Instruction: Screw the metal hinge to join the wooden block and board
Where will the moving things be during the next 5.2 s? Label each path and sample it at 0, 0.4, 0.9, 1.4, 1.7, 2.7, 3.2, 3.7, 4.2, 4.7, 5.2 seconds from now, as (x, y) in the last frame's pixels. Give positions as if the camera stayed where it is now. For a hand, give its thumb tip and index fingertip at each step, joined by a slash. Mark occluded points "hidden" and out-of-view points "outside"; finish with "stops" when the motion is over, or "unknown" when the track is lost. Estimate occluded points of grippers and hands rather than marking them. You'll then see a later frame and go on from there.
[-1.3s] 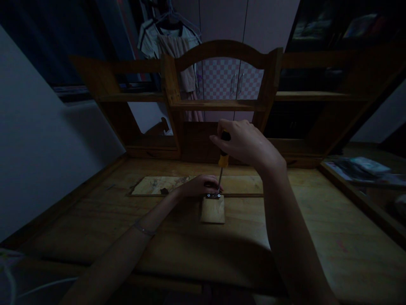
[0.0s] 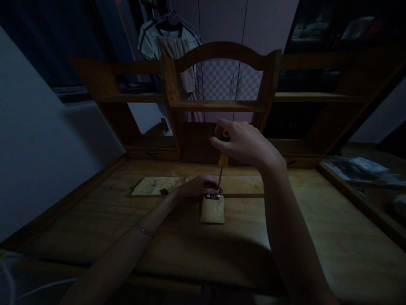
yellow and black screwdriver: (223, 159) (223, 160) (224, 159) (224, 160) (223, 159) (224, 159) (223, 159) (222, 157) (221, 155) (222, 150) (231, 139)
left hand: (218, 192)/(223, 191) (219, 192)/(223, 191) (219, 192)/(222, 191) (219, 192)/(222, 192) (219, 192)/(222, 192) (219, 192)/(220, 193) (219, 192)/(220, 192) (219, 193)/(221, 192) (219, 190)/(220, 191) (219, 186)/(219, 187) (217, 184)/(218, 184)
right hand: (217, 139)/(219, 136) (217, 139)/(219, 138) (217, 138)/(219, 136) (219, 139)/(217, 136) (218, 137)/(219, 131) (219, 137)/(220, 136) (219, 139)/(218, 134) (219, 138)/(217, 134) (220, 137)/(216, 131) (223, 130)/(216, 120) (235, 116)/(229, 103)

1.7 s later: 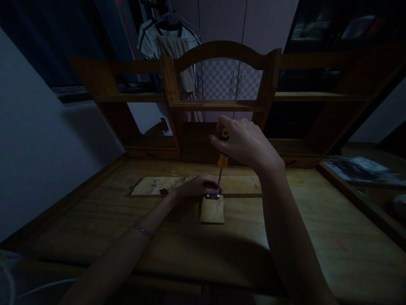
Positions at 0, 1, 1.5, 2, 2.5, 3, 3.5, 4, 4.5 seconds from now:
yellow and black screwdriver: (223, 159) (223, 159) (222, 159) (221, 157) (220, 155) (221, 150) (230, 138) (244, 134) (251, 131)
small metal screw: (218, 189) (218, 188) (219, 189) (219, 188) (218, 187) (218, 185) (217, 182) (181, 169) hidden
left hand: (218, 192)/(222, 191) (218, 192)/(219, 192) (218, 192)/(219, 192) (218, 192)/(221, 192) (218, 190)/(219, 191) (218, 186)/(219, 186) (217, 184)/(217, 184) (179, 172)/(180, 172) (103, 194)/(98, 193)
right hand: (217, 137)/(218, 130) (218, 137)/(220, 136) (218, 139)/(217, 134) (219, 138)/(216, 134) (219, 137)/(215, 131) (222, 130)/(216, 119) (234, 116)/(229, 102) (254, 106)/(249, 93) (262, 100)/(260, 90)

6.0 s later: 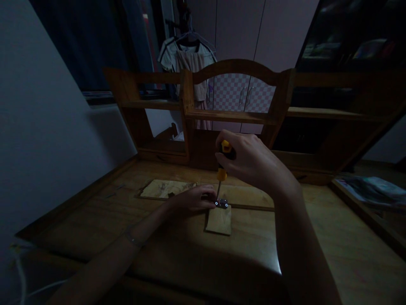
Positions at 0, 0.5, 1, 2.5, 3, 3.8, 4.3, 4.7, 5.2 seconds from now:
right hand: (224, 154)/(219, 149) (224, 156)/(219, 151) (222, 156)/(218, 150) (218, 162)/(217, 157) (215, 161)/(217, 159) (218, 165)/(216, 158) (219, 163)/(214, 157) (219, 157)/(215, 156) (215, 159)/(217, 155)

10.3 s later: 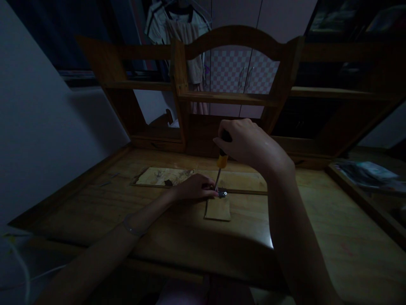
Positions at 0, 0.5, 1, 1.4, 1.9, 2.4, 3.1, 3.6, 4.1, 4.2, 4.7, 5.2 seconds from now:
yellow and black screwdriver: (222, 160) (224, 160) (217, 163) (217, 164) (216, 162) (217, 154) (255, 138) (262, 144) (252, 153) (249, 155) (234, 159) (233, 161)
small metal screw: (215, 191) (216, 191) (215, 192) (214, 192) (215, 191) (214, 188) (146, 159) hidden hidden hidden hidden hidden
left hand: (219, 196)/(216, 194) (219, 196)/(218, 195) (216, 196)/(216, 195) (215, 196)/(216, 194) (216, 196)/(214, 193) (216, 190)/(211, 189) (150, 161)/(147, 161) (144, 159)/(140, 159) (229, 203)/(230, 193) (228, 203)/(229, 193) (226, 200)/(225, 193) (226, 196)/(223, 193)
right hand: (217, 139)/(222, 139) (221, 142)/(220, 138) (212, 146)/(210, 138) (212, 147)/(208, 141) (214, 144)/(208, 138) (216, 137)/(210, 123) (260, 113)/(257, 102) (268, 118)/(265, 112) (253, 132)/(253, 126) (250, 134)/(250, 129) (231, 142)/(231, 136) (231, 144)/(232, 138)

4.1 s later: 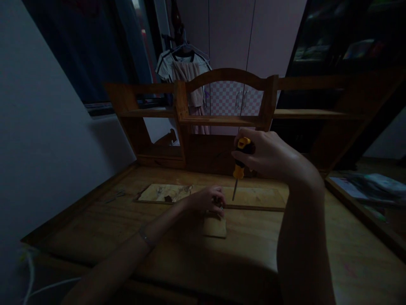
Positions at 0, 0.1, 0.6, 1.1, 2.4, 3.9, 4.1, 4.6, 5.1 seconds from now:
yellow and black screwdriver: (239, 170) (236, 172) (224, 175) (223, 177) (221, 179) (219, 177) (220, 177) stops
left hand: (226, 219)/(227, 209) (224, 220)/(225, 209) (223, 216)/(222, 208) stops
right hand: (238, 153)/(238, 148) (235, 154)/(236, 150) (221, 161)/(221, 156) (221, 163)/(222, 158) (215, 163)/(216, 161) (217, 158)/(213, 151) (219, 157)/(214, 150) (217, 154)/(216, 151) (216, 157)/(220, 159)

